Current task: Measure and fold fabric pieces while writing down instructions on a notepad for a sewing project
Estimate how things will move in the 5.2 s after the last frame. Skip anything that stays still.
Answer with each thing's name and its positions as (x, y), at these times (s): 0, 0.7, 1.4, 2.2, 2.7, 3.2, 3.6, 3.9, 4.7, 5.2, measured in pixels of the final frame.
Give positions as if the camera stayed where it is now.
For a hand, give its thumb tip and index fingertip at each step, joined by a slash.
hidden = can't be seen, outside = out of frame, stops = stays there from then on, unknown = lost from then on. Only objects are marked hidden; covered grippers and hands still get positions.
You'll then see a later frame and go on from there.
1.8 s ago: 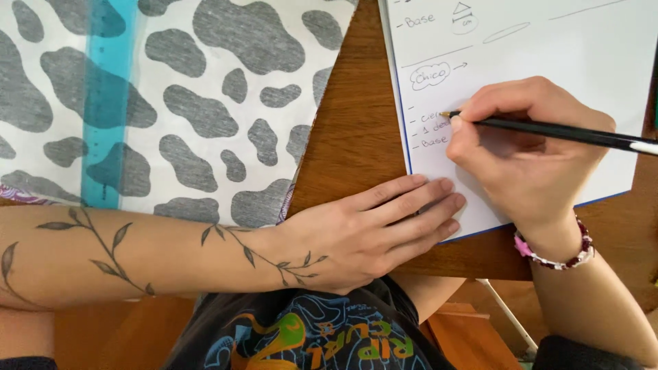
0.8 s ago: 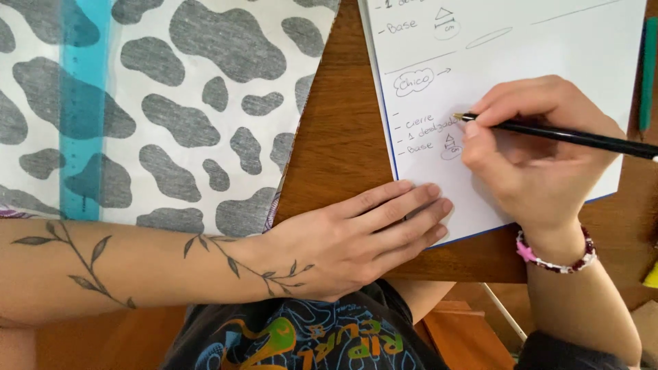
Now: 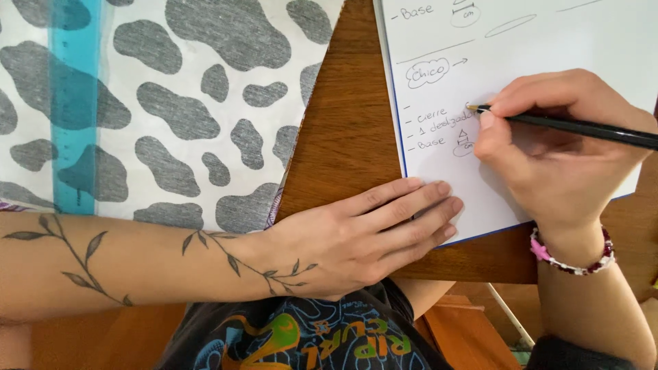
black pen with white end: (581, 126) (587, 130) outside outside outside outside outside (586, 125) (565, 133) (615, 115)
left hand: (397, 254)/(453, 226) (398, 256)/(453, 224) (396, 264)/(452, 232) (388, 273)/(450, 234) (382, 274)/(450, 236) (383, 276)/(450, 236) (384, 270)/(451, 235) (384, 262)/(452, 234) stops
right hand: (487, 105)/(501, 106) (496, 101)/(511, 105) outside outside outside outside (606, 75)/(647, 76) (459, 104)/(482, 107) (450, 110)/(460, 111) (495, 90)/(515, 87)

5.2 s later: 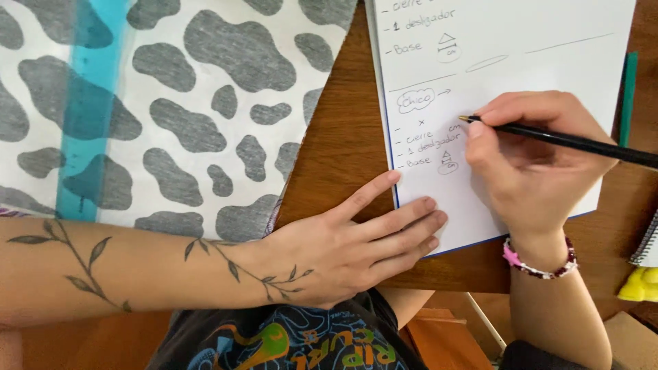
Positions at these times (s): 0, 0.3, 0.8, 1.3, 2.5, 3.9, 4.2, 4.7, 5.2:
black pen with white end: (571, 141) (559, 141) (553, 140) (572, 137) (573, 136) (596, 133) (598, 128) stops
left hand: (372, 269)/(437, 239) (376, 265)/(437, 237) (377, 266)/(435, 238) (377, 271)/(437, 238) (376, 272)/(437, 238) (387, 271)/(443, 237) stops
right hand: (473, 115)/(489, 113) (466, 116)/(480, 116) (471, 114)/(485, 115) (488, 114)/(502, 115) (491, 111)/(504, 110) (502, 107)/(516, 110) (503, 105)/(519, 108) (521, 104)/(537, 103) (516, 101)/(531, 102)

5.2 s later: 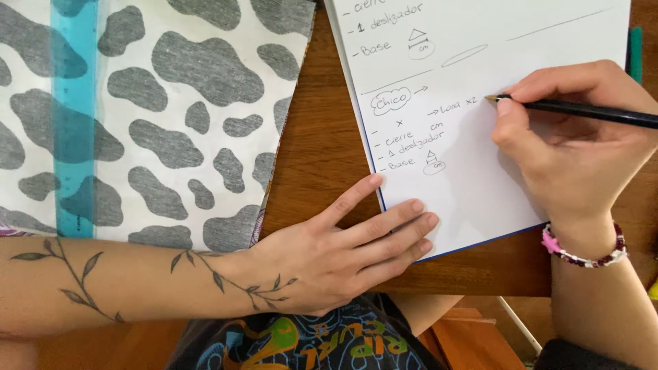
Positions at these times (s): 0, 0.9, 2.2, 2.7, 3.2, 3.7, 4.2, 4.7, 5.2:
black pen with white end: (598, 113) (601, 109) (604, 102) (605, 102) (608, 94) (608, 92) (610, 87) (621, 74) (587, 123)
right hand: (504, 92)/(520, 92) (518, 90)/(535, 87) (531, 84)/(549, 80) (537, 88)/(552, 84) (545, 85)/(562, 78) (549, 83)/(562, 78) (556, 84)/(569, 72) (628, 65)/(616, 67) (493, 100)/(511, 100)

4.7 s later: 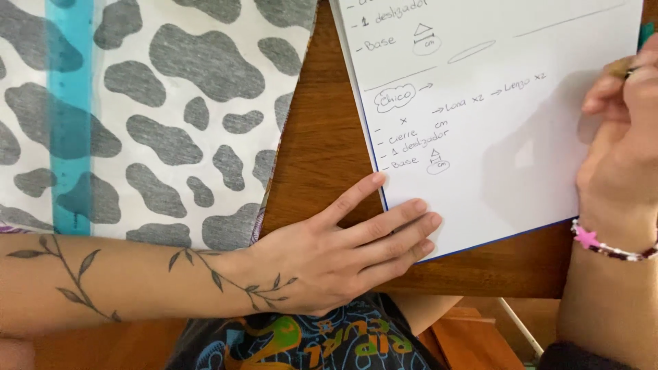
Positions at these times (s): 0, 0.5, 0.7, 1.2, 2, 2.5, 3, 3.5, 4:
black pen with white end: (632, 72) (598, 120) (588, 116) (590, 121) (632, 94) (656, 79) outside outside outside
left hand: (379, 279)/(436, 242) (374, 276)/(431, 243) (372, 276)/(431, 243) (374, 274)/(432, 241) (375, 280)/(434, 242) (375, 280)/(434, 243) (365, 291)/(428, 251) stops
right hand: (641, 62)/(628, 64) (501, 97)/(520, 97) (501, 92)/(516, 93) (505, 99)/(522, 100) (562, 80)/(581, 78) (591, 78)/(613, 73) outside outside outside

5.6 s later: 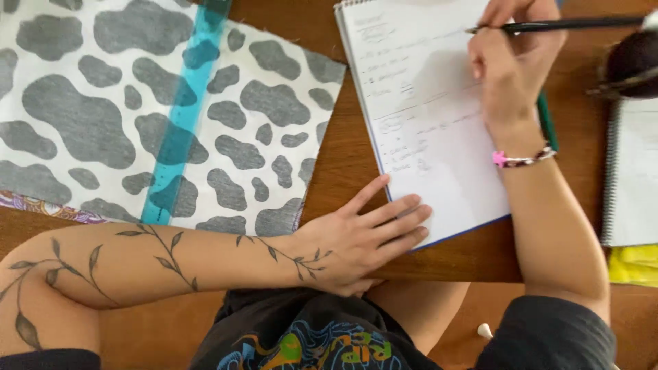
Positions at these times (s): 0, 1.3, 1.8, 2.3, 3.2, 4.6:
black pen with white end: (571, 24) (477, 150) (500, 146) stops
translucent blue ruler: (187, 105) (187, 105) (187, 105) (187, 105) (187, 105) (247, 201)
gray turtle-print fabric with green trim: hidden outside outside (228, 99) (154, 133) (249, 149)
right hand: (481, 28)/(493, 37) (472, 205)/(485, 188) (152, 310)/(104, 257) (267, 237)/(269, 222) (171, 291)/(169, 290) (309, 295)/(312, 286)

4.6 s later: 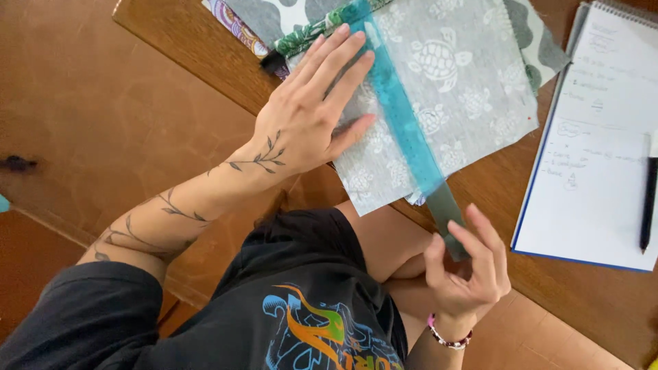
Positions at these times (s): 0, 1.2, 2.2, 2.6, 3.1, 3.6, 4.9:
translucent blue ruler: (406, 128) (575, 57) (409, 123) (402, 116) (403, 111) (402, 112) (398, 107)
left hand: (378, 113)/(373, 56) (600, 99)/outside (402, 131)/(398, 45) (402, 119)/(393, 39) (411, 113)/(402, 46) (410, 117)/(401, 43) (398, 119)/(390, 34)
right hand: (443, 231)/(453, 224) outside (426, 183)/(436, 166) (423, 187)/(434, 173) (440, 190)/(450, 185) (444, 191)/(448, 183) (432, 195)/(436, 185)

